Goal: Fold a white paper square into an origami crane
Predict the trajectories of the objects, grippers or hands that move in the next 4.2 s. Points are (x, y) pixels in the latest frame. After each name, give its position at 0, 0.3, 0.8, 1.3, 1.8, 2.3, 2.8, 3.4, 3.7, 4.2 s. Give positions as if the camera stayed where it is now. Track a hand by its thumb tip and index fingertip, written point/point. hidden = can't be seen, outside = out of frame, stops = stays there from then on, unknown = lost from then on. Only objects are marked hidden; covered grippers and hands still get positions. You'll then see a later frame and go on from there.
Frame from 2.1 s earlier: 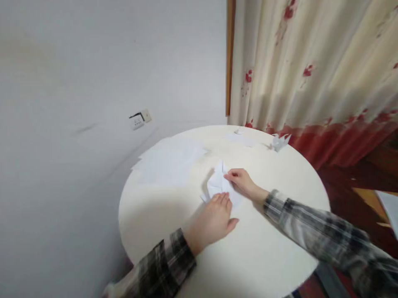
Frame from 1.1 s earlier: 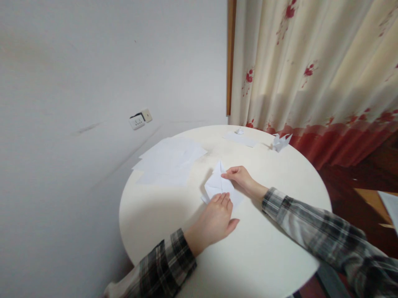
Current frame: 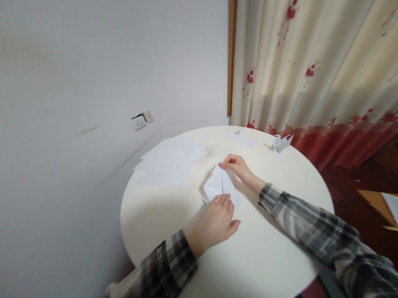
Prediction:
right hand: (219, 165)/(226, 166) (218, 165)/(224, 165) (221, 166)/(220, 164) (221, 167)/(222, 166) (222, 163)/(223, 165) (219, 174)/(219, 174) (225, 187)/(231, 186) (228, 189)/(234, 185) (228, 190)/(232, 183) (228, 183)/(234, 185)

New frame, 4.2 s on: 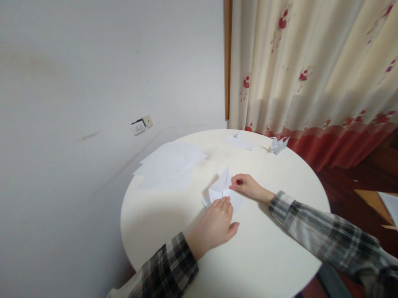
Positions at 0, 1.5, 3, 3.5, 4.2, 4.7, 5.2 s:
partly folded white origami paper: (221, 188) (227, 178) (224, 184) (227, 184) (234, 184) (238, 184) (238, 183)
left hand: (237, 224)/(232, 207) (225, 190)/(217, 181) (223, 193)/(217, 190) (221, 192)/(219, 189) (223, 195)/(220, 191) (223, 196)/(222, 192) (221, 195)/(224, 193)
right hand: (229, 187)/(235, 189) (233, 183)/(234, 182) (227, 180)/(224, 175) (216, 184)/(218, 184) (224, 185)/(227, 187) (230, 188)/(228, 189) (229, 192)/(229, 192)

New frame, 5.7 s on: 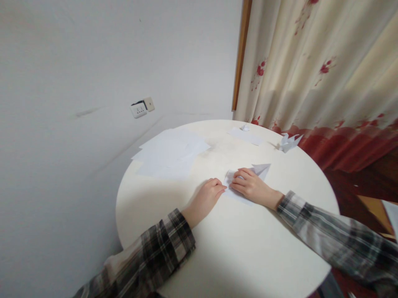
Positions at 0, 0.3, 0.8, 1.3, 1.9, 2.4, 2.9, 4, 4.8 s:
left hand: (225, 190)/(227, 192) (226, 199)/(233, 197) (227, 210)/(234, 206) (226, 213)/(233, 207) (226, 213)/(233, 208) (226, 213)/(234, 207) (226, 213)/(233, 208) (226, 212)/(235, 207) (230, 216)/(239, 201)
right hand: (234, 188)/(232, 188) (238, 192)/(234, 192) (239, 197)/(236, 198) (239, 197)/(236, 198) (239, 197)/(236, 198) (239, 197)/(236, 197) (239, 197)/(235, 197) (240, 197)/(236, 196) (236, 187)/(237, 188)

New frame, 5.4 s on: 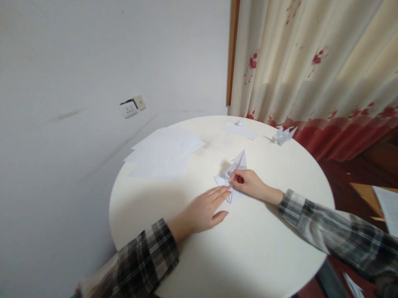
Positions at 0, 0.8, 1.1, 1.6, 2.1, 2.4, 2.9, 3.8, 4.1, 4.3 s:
right hand: (231, 182)/(233, 184) (228, 175)/(234, 186) (226, 173)/(231, 181) (222, 176)/(228, 181) (224, 171)/(228, 181) (224, 173)/(228, 180) (227, 180)/(237, 184) (229, 184)/(236, 184) stops

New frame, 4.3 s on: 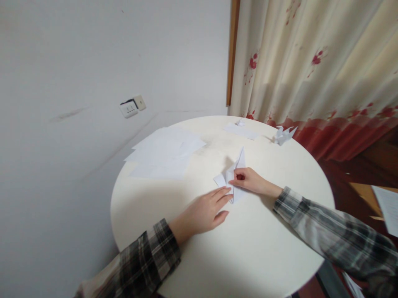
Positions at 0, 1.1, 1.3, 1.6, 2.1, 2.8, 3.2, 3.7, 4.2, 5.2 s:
left hand: (227, 213)/(235, 198) (226, 213)/(235, 197) (226, 213)/(235, 197) (227, 211)/(233, 192) (224, 213)/(233, 201) (222, 209)/(231, 201) (223, 210)/(231, 199) (224, 212)/(232, 199) (225, 205)/(232, 201) (230, 185)/(230, 170)
right hand: (230, 182)/(238, 184) (231, 181)/(234, 181) (231, 181)/(233, 181) (230, 181)/(232, 181) (230, 181)/(232, 181) (229, 182)/(232, 181) (228, 185)/(235, 186) (230, 180)/(236, 183) (233, 180)/(237, 183) (227, 181)/(228, 183)

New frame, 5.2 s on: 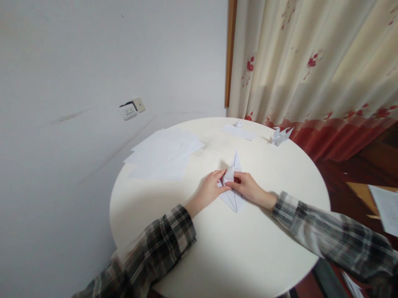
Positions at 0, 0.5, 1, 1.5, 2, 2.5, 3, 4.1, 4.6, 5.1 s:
left hand: (230, 187)/(230, 173) (230, 188)/(230, 172) (229, 193)/(225, 172) (230, 193)/(223, 174) (230, 218)/(234, 199) (229, 217)/(234, 200) (230, 216)/(236, 199) (231, 205)/(236, 201) (228, 200)/(232, 191) (228, 199)/(232, 191)

